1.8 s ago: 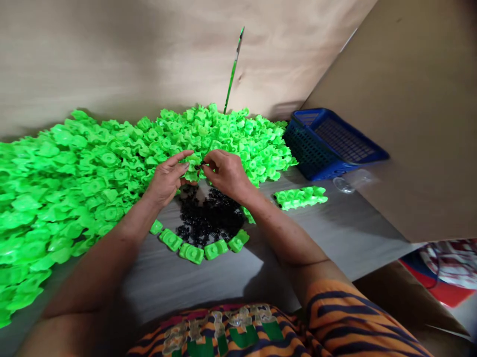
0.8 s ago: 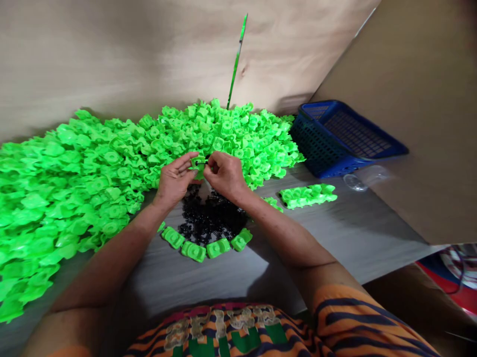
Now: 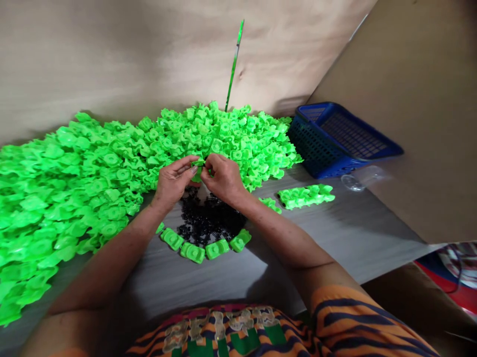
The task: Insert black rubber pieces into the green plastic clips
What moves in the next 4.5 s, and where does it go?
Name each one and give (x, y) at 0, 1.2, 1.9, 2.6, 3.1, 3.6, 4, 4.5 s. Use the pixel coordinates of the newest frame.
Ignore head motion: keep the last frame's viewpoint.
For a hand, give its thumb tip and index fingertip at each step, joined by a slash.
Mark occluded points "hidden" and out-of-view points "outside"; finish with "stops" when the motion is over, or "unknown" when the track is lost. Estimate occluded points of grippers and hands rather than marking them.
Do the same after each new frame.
green plastic clip: (198, 170) (194, 171) (195, 170) (193, 167) (190, 168) stops
small black rubber piece: (201, 164) (196, 165) (195, 163) (193, 159) (191, 160) (189, 157) stops
left hand: (201, 167)/(199, 159) (197, 166)/(196, 162) (196, 163)/(192, 157) (192, 162)/(193, 155) (191, 159)/(190, 152) (192, 156)/(186, 147) stops
right hand: (204, 167)/(203, 171) (200, 166)/(201, 173) (199, 162)/(196, 170) (195, 162)/(194, 156) (221, 170)/(219, 174) (252, 193)/(244, 194) (254, 192)/(248, 191) unknown

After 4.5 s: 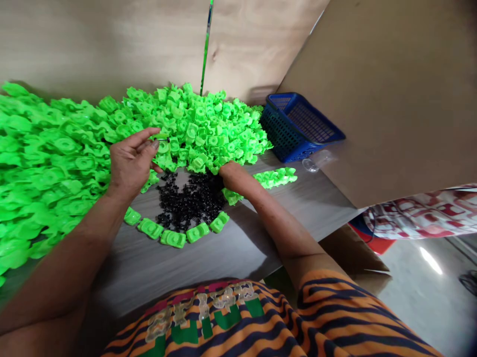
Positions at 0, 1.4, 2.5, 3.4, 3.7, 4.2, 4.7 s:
green plastic clip: (162, 151) (181, 157) (178, 152) stops
small black rubber piece: (162, 140) (182, 150) (178, 143) stops
left hand: (163, 139)/(159, 130) (181, 167)/(182, 142) (182, 163)/(178, 136) (186, 166)/(181, 139) (187, 166)/(181, 140) (186, 164)/(180, 136) (180, 160)/(176, 135)

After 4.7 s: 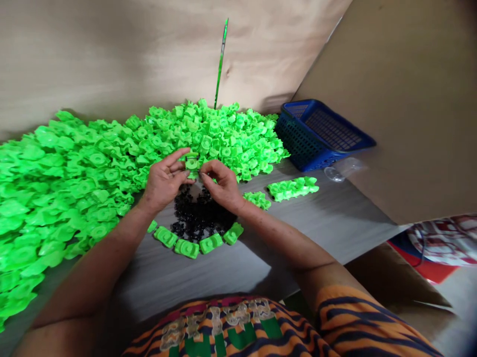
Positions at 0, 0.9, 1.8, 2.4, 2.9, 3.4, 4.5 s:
green plastic clip: (192, 165) (181, 161) (184, 164) (180, 160) (187, 164) (195, 171) (298, 175)
small black rubber piece: (192, 158) (180, 152) (184, 156) (181, 153) hidden hidden hidden
small black rubber piece: (195, 172) (183, 166) (186, 169) (183, 166) hidden hidden hidden
left hand: (193, 172)/(190, 148) (182, 164)/(178, 144) (185, 165)/(184, 148) (181, 168)/(181, 143) (188, 171)/(187, 149) (192, 180)/(196, 151) (182, 184)/(188, 174)
right hand: (201, 170)/(204, 176) (253, 182)/(248, 184) (241, 182)/(236, 184) (208, 168)/(207, 170) (203, 159)/(205, 157) (199, 179)/(190, 168) (307, 172)/(306, 164)

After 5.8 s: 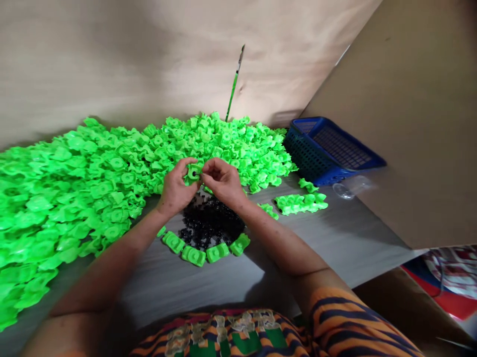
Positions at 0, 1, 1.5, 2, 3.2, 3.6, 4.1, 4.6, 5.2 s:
green plastic clip: hidden (196, 175) (196, 173) (196, 174) (197, 176) (187, 172) (186, 170) (189, 170) (195, 172)
small black rubber piece: (199, 173) (199, 173) (202, 170) (202, 169) (200, 171) (188, 165) (186, 164) (189, 164) (196, 166)
right hand: (197, 175)/(204, 173) (198, 174)/(204, 175) (196, 170)/(206, 170) (198, 169)/(202, 172) (197, 171)/(203, 172) (205, 170)/(204, 170) (204, 192)/(201, 193) (201, 192)/(200, 193) (203, 182)/(199, 180)

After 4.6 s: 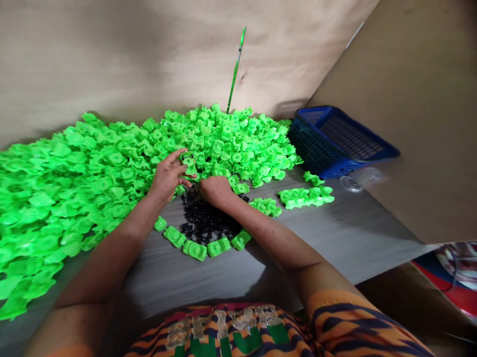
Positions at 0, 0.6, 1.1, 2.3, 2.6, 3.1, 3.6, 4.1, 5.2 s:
green plastic clip: (189, 165) (195, 166) (197, 166) (194, 164) (194, 163) (194, 163) (194, 161) (210, 151) (228, 143)
small black rubber piece: (189, 158) (196, 160) (197, 160) (194, 158) (194, 157) (193, 157) (193, 155) (210, 145) (226, 141)
left hand: (190, 166)/(188, 149) (191, 166)/(197, 151) (197, 174)/(201, 152) (198, 173)/(197, 147) (197, 173)/(196, 147) (197, 173)/(196, 148) (198, 169)/(195, 146) (197, 174)/(196, 158) (176, 187)/(174, 189)
right hand: (202, 186)/(202, 188) (203, 177)/(200, 174) (204, 175)/(201, 172) (192, 172)/(203, 173) (190, 170)/(203, 170) (190, 169)/(204, 172) (191, 166)/(203, 165) (204, 152)/(214, 154) (228, 150)/(231, 148)

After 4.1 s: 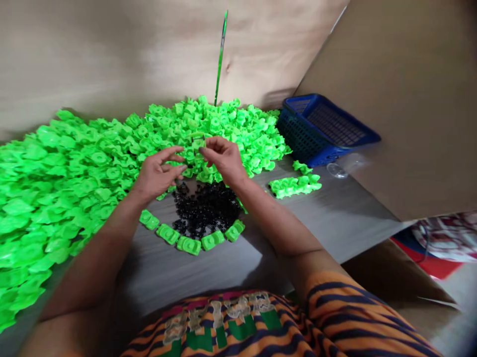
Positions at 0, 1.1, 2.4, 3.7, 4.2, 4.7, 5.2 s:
green plastic clip: (198, 145) (216, 136) (326, 178) stops
green plastic clip: hidden (169, 185) (167, 163) (176, 158) (186, 159) (189, 164) (187, 164)
small black rubber piece: (198, 139) (214, 134) hidden hidden hidden hidden hidden
left hand: (187, 169)/(186, 153) (167, 184)/(166, 187) (179, 165)/(176, 154) (170, 158)/(174, 148) (185, 161)/(182, 145) (196, 161)/(187, 154) (188, 158)/(184, 152)
right hand: (192, 147)/(203, 148) (217, 143)/(221, 141) (244, 168)/(237, 171) (195, 179)/(193, 180) (195, 167)/(195, 164) (197, 171)/(198, 167) (191, 161)/(196, 165)

